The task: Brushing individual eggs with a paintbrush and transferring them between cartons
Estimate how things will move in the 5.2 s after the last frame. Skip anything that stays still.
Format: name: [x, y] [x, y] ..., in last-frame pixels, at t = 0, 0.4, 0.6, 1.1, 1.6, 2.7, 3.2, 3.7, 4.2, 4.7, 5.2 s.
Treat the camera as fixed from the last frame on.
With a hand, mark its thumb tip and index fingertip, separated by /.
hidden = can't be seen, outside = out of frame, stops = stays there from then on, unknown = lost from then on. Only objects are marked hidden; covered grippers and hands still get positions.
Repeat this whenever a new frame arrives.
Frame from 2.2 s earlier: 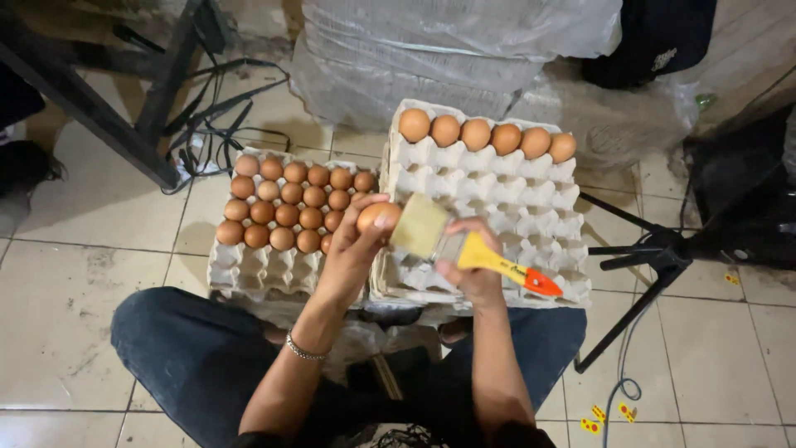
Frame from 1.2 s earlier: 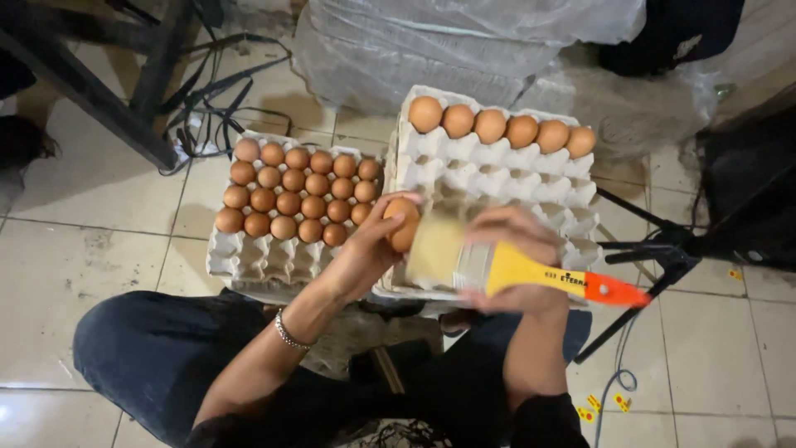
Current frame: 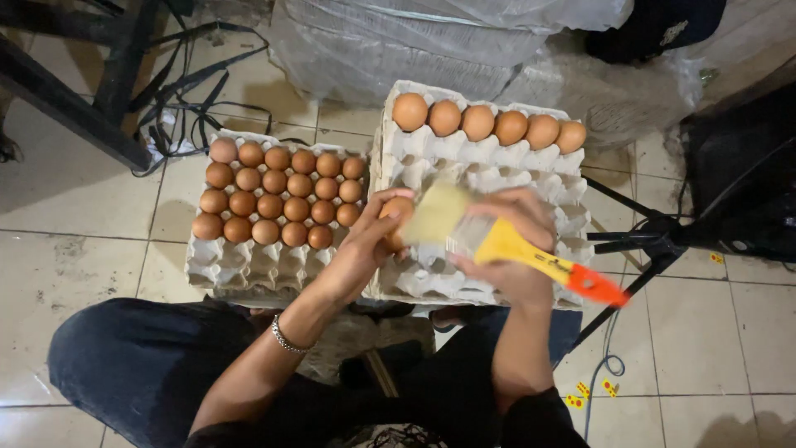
yellow paintbrush with orange tip: [505, 243] [510, 256] [504, 263] [504, 252] [501, 235] [532, 226] [524, 223] [518, 236] [511, 224] [513, 223] [523, 235]
brown egg: [397, 221] [400, 222] [398, 218] [394, 214] [391, 210] [405, 236] [405, 247] [413, 261] [415, 265] [420, 273] [422, 277]
left hand: [397, 212]/[410, 188] [385, 203]/[408, 182] [389, 207]/[406, 182] [394, 212]/[403, 183] [395, 212]/[398, 179] [425, 262]/[417, 214] [407, 262]/[412, 237] [414, 276]/[417, 251] [413, 279]/[416, 261] [417, 284]/[419, 268] [414, 289]/[419, 271]
right hand: [448, 256]/[472, 209] [452, 279]/[461, 231] [452, 299]/[455, 247] [444, 276]/[457, 228] [445, 241]/[469, 204] [489, 238]/[492, 203] [500, 245]/[488, 204] [550, 252]/[485, 229] [484, 243]/[477, 207] [494, 244]/[477, 212] [553, 258]/[488, 232]

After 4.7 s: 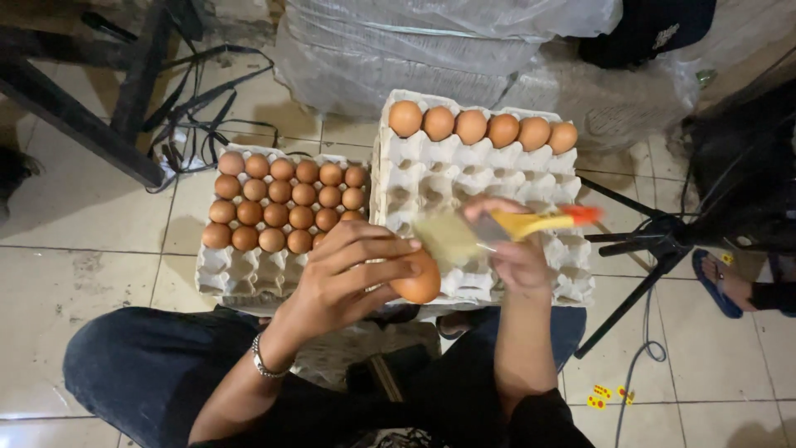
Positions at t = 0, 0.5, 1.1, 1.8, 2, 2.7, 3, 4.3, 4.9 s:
yellow paintbrush with orange tip: [507, 227] [516, 237] [514, 233] [505, 235] [497, 236] [495, 262] [487, 276] [487, 284] [484, 254]
brown egg: [414, 275] [416, 279] [417, 274] [401, 263] [397, 260] [384, 215] [387, 224] [384, 220] [377, 212]
left hand: [412, 286]/[412, 270] [409, 291]/[413, 273] [412, 285]/[417, 269] [407, 275]/[398, 261] [403, 265]/[393, 261] [369, 212]/[388, 189] [392, 227]/[397, 199] [366, 210]/[381, 185] [377, 217]/[377, 187]
right hand: [489, 248]/[473, 217] [545, 258]/[482, 236] [538, 252]/[480, 233] [529, 257]/[474, 231] [512, 256]/[462, 228] [433, 291]/[452, 236] [423, 297]/[445, 246] [426, 313]/[437, 261] [426, 256]/[456, 216]

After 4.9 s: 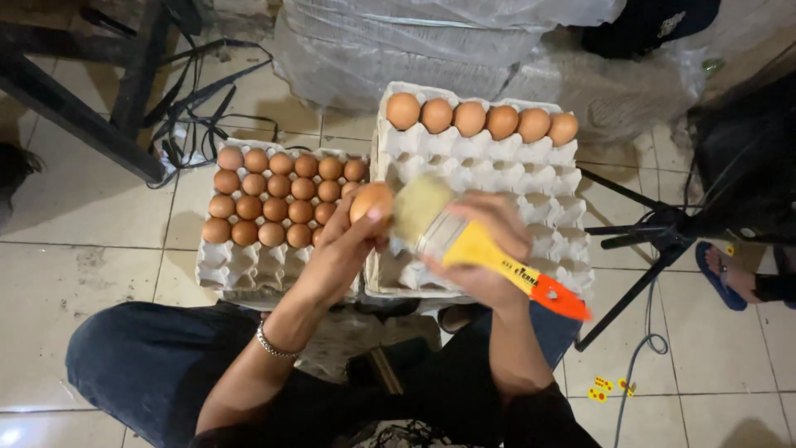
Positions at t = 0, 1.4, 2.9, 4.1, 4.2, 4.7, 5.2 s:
yellow paintbrush with orange tip: [478, 248] [456, 235] [456, 229] [488, 240] [493, 262] [501, 244] [510, 222]
brown egg: [372, 207] [350, 218] hidden [336, 244] [336, 244] [336, 244] hidden
brown egg: [403, 111] [403, 111] [369, 198] [386, 224] [385, 225] stops
left hand: [371, 212]/[372, 182] [349, 250]/[362, 230] [347, 177]/[373, 165] [369, 210]/[388, 196] [367, 210]/[392, 194] [365, 209]/[396, 195] [415, 253]/[395, 206]
right hand: [420, 250]/[450, 210] [410, 255]/[422, 218] [411, 254]/[420, 212] [440, 249]/[455, 204] [440, 298]/[442, 244] [453, 276]/[448, 236] [485, 228]/[473, 203]

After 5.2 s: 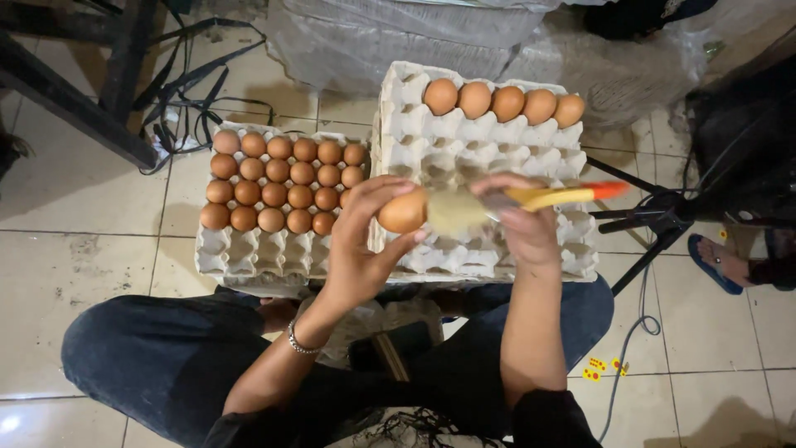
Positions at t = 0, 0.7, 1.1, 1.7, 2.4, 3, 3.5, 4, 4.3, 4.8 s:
right hand: [498, 208]/[484, 183] [477, 203]/[463, 178] [506, 218]/[474, 188] [518, 213]/[478, 190] [489, 218]/[472, 192] [483, 212]/[471, 184] [489, 225]/[469, 193] [483, 206]/[471, 183] [464, 210]/[470, 180] [482, 223]/[475, 186]

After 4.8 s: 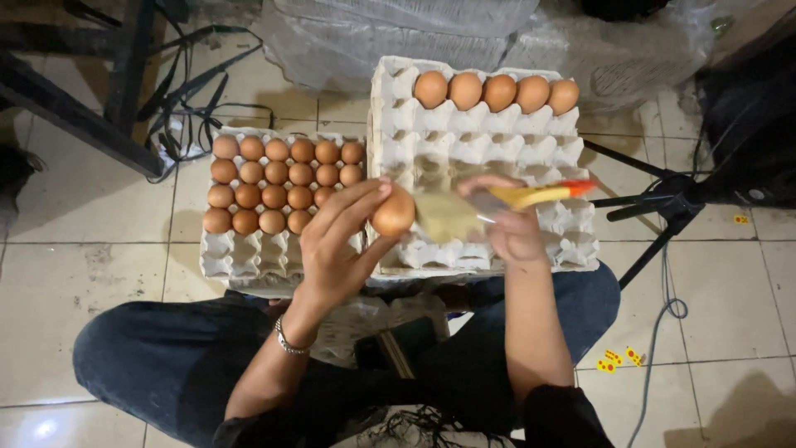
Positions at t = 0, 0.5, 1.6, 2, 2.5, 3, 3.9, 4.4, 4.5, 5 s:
yellow paintbrush with orange tip: [505, 200] [495, 203] [484, 241] [481, 242] [473, 244] [489, 244] [481, 248] [482, 246] [485, 218] [480, 233]
brown egg: [393, 212] [385, 218] [378, 204] [379, 198] [368, 198] [373, 194] [366, 204] [371, 203] [372, 205] [367, 199]
left hand: [407, 225]/[391, 186] [414, 245]/[378, 194] [368, 200]/[380, 174] [365, 197]/[377, 173] [375, 199]/[372, 172] [369, 200]/[360, 177] [360, 191]/[370, 174] [363, 195]/[374, 171] [348, 186]/[374, 170] [368, 195]/[374, 166]
right hand: [475, 219]/[468, 182] [510, 209]/[458, 192] [431, 241]/[458, 200] [422, 236]/[451, 201] [413, 247]/[438, 202] [434, 275]/[441, 223] [429, 284]/[432, 229] [431, 281]/[438, 230] [429, 221]/[456, 182] [428, 250]/[440, 200]

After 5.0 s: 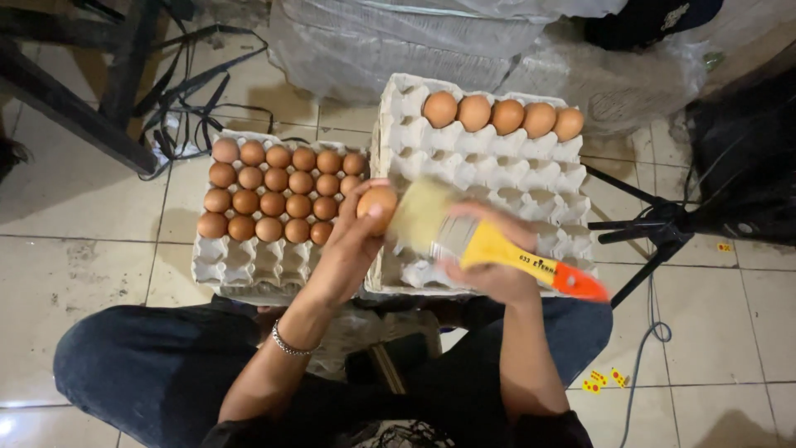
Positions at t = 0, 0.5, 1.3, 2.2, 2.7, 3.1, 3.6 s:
yellow paintbrush with orange tip: [490, 246] [494, 240] [491, 241] [488, 245] [498, 231] [504, 245] [497, 239]
right hand: [437, 261]/[451, 212] [435, 260]/[456, 206] [439, 260]/[453, 212] [435, 256]/[454, 210] [442, 231]/[467, 193] [452, 268]/[456, 223] [443, 256]/[460, 210]

